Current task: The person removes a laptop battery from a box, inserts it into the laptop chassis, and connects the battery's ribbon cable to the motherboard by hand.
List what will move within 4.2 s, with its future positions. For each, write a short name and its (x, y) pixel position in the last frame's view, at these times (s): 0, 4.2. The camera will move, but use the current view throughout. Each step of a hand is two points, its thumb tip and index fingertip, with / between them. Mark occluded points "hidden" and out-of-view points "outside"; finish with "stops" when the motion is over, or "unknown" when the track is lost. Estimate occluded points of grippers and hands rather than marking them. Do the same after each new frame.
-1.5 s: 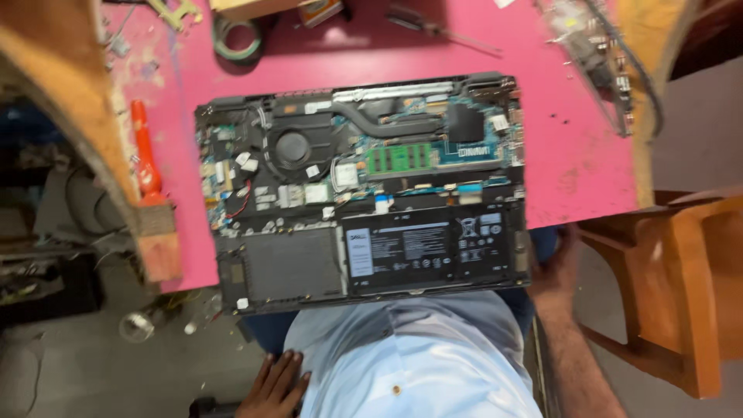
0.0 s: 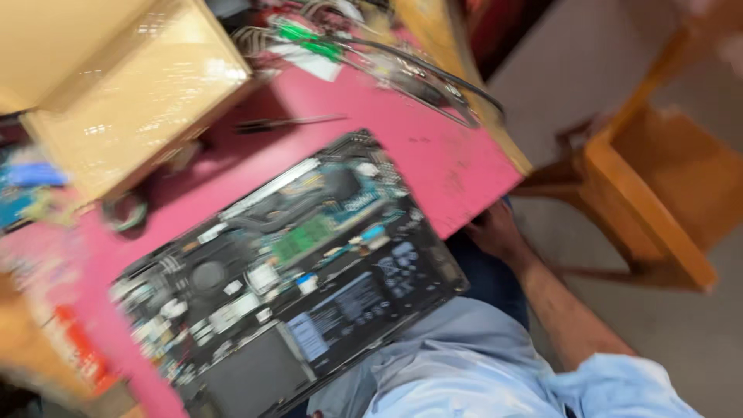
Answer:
right hand: (459, 220)/(463, 200) (512, 234)/(518, 237)

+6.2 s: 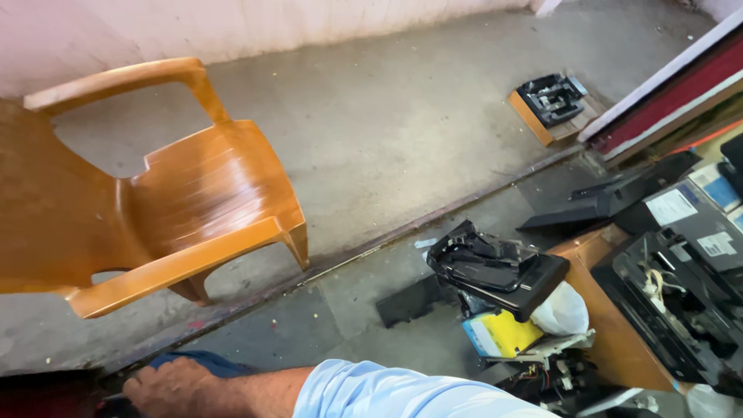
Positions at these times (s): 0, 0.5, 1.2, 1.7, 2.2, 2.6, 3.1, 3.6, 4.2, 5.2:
black battery cable with white connectors: hidden hidden (69, 387) outside outside outside outside outside outside outside
right hand: (143, 406)/(138, 392) (217, 342)/(215, 336) (90, 369)/(113, 359) outside outside outside outside outside outside outside

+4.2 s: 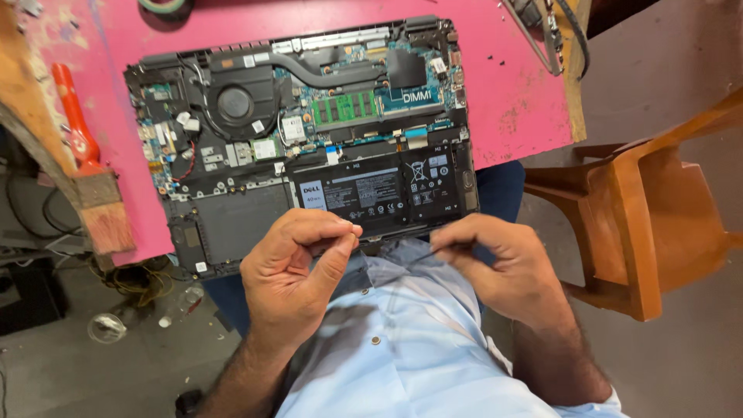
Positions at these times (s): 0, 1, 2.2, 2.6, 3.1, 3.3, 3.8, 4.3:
black battery cable with white connectors: (402, 236) (466, 212) (440, 188) (436, 186) (410, 192) (410, 193) (393, 187) (403, 189)
left hand: (344, 246)/(341, 232) (388, 242)/(382, 216) (391, 243)/(381, 215) (391, 245)/(382, 217) (393, 249)/(386, 219) (393, 252)/(381, 217) (406, 258)/(392, 222) (421, 282)/(405, 252)
right hand: (446, 255)/(443, 243) (429, 219)/(425, 208) (418, 215)/(414, 197) (421, 216)/(418, 188) (407, 199)/(397, 201) (411, 186)/(403, 199) (393, 183)/(389, 208) (394, 205)/(402, 212)

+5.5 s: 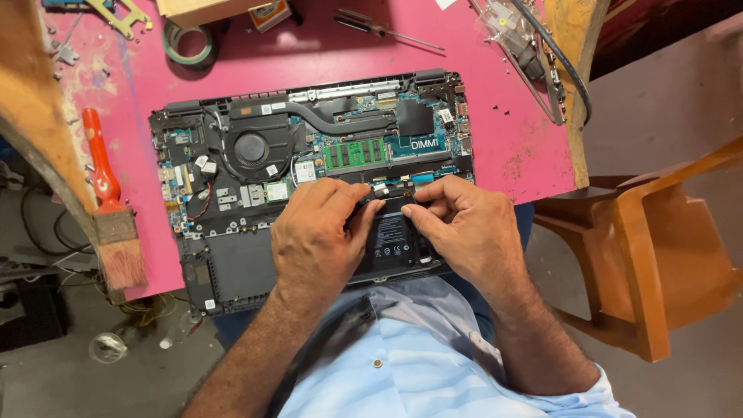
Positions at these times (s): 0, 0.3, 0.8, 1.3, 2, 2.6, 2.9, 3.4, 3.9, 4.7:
left hand: (378, 207)/(365, 191) (382, 199)/(366, 188) (384, 192)/(372, 185) (383, 189)/(372, 183) (386, 187)/(373, 182) (383, 195)/(388, 176) (384, 201)/(386, 185) (386, 195)/(376, 185) (373, 194)/(371, 183) (378, 187)/(369, 187)
right hand: (410, 210)/(419, 196) (413, 205)/(420, 195) (413, 207)/(419, 199) (411, 205)/(417, 196) (411, 204)/(419, 195) (408, 209)/(413, 191) (415, 210)/(421, 188) (419, 260)/(416, 202) (423, 256)/(414, 206) (421, 218)/(422, 201)

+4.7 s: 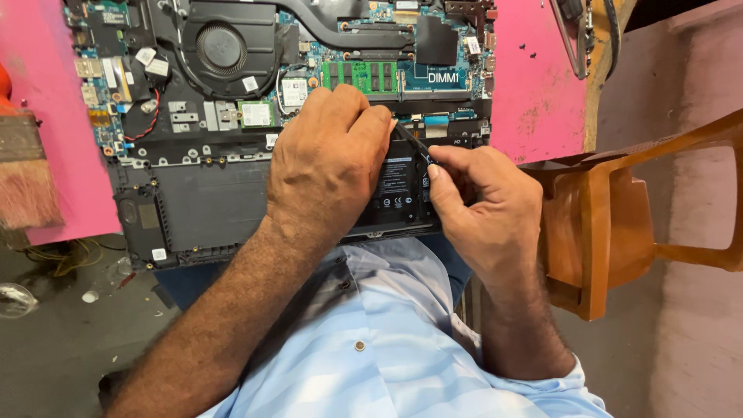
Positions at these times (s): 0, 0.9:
left hand: (391, 128)/(379, 127) (388, 151)/(396, 127)
right hand: (432, 171)/(435, 151) (427, 165)/(416, 153)

